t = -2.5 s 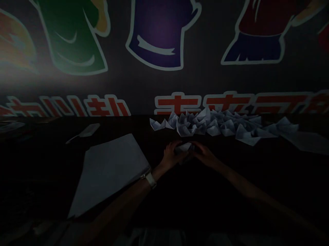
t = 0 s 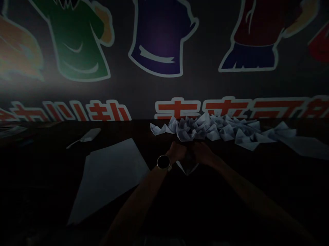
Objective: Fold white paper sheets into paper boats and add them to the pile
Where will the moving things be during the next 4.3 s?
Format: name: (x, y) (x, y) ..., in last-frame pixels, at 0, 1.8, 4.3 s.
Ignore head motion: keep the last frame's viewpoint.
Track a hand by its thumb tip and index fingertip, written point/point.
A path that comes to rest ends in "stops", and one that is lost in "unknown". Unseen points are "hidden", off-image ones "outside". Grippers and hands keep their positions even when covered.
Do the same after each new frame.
white paper boat: (187, 163) (192, 163) (186, 145)
left hand: (189, 152)/(189, 148) (186, 156)/(185, 158) (175, 139)/(173, 139)
right hand: (193, 160)/(192, 155) (197, 158)/(195, 159) (199, 145)/(197, 144)

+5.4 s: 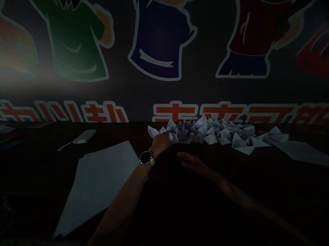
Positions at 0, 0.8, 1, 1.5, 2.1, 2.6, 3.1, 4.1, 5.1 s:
white paper sheet: (100, 180) (100, 180) (100, 180) (104, 174) (146, 156) (178, 164) (179, 168) (188, 177) (187, 172)
left hand: (173, 141)/(169, 137) (170, 146)/(168, 144) (169, 147)/(168, 143) (129, 193)/(131, 171) (151, 166)/(148, 168) (175, 138)/(173, 145) (167, 143)/(165, 148) (172, 144)/(169, 150) (171, 142)/(170, 149)
right hand: (181, 164)/(178, 155) (181, 163)/(177, 156) (181, 164)/(177, 157) (181, 164)/(177, 157) (180, 170)/(173, 157) (199, 145)/(180, 149) (186, 153)/(182, 154) (187, 153)/(185, 153) (201, 144)/(202, 134)

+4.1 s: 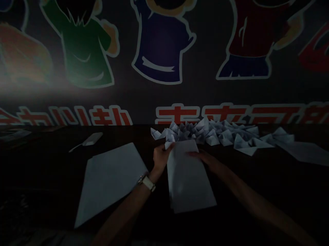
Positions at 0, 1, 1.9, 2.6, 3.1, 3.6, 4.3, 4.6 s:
white paper sheet: (189, 176) (186, 171) (189, 172) (189, 174) (188, 187) (191, 183) (197, 180) (198, 178)
left hand: (173, 145)/(171, 151) (172, 143)/(172, 150) (173, 144)/(173, 149) (174, 144)/(173, 150) (182, 147)/(181, 154) (179, 145)/(179, 150) (180, 144)/(180, 151) (183, 145)/(181, 153)
right hand: (188, 153)/(186, 154) (201, 144)/(201, 134) unknown

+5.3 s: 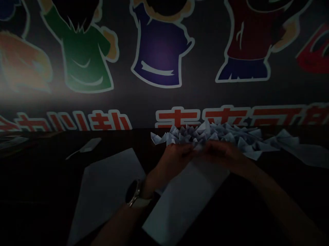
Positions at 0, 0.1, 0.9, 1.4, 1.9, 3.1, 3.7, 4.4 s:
white paper sheet: (186, 195) (188, 193) (185, 198) (198, 147) (198, 146) (195, 150) stops
left hand: (196, 153)/(196, 156) (196, 152)/(195, 145) (195, 160)/(193, 141) (146, 130)/(162, 135) (171, 142)/(173, 139) (165, 139)/(166, 146) stops
right hand: (204, 158)/(206, 157) (202, 156)/(207, 153) (202, 167)/(201, 173) (222, 141)/(224, 150) (222, 142)/(221, 146) (218, 144)/(217, 145) (218, 144)/(217, 144) (218, 142)/(221, 149)

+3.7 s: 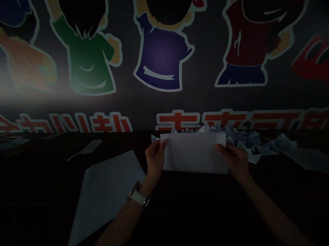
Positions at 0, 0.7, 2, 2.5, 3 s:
white paper sheet: (194, 152) (194, 152) (191, 176) (192, 177) (189, 176)
right hand: (217, 146)/(216, 147) (217, 145)/(220, 152) (204, 168)/(201, 168) (193, 219)/(191, 187) (216, 218)/(214, 191)

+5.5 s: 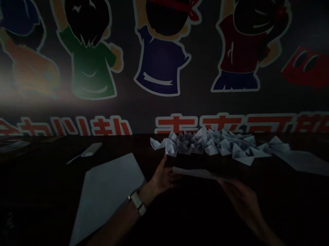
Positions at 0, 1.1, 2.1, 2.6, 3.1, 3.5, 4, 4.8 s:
white paper sheet: (198, 174) (183, 166) (189, 174) (189, 174) (189, 175) (190, 181) (191, 215) (179, 195)
right hand: (221, 185)/(215, 182) (199, 165)/(200, 170) (203, 164)/(200, 164) (203, 164)/(201, 164) (203, 164)/(200, 164) (202, 166)/(199, 168) (191, 185)/(194, 194) (193, 173)/(195, 177)

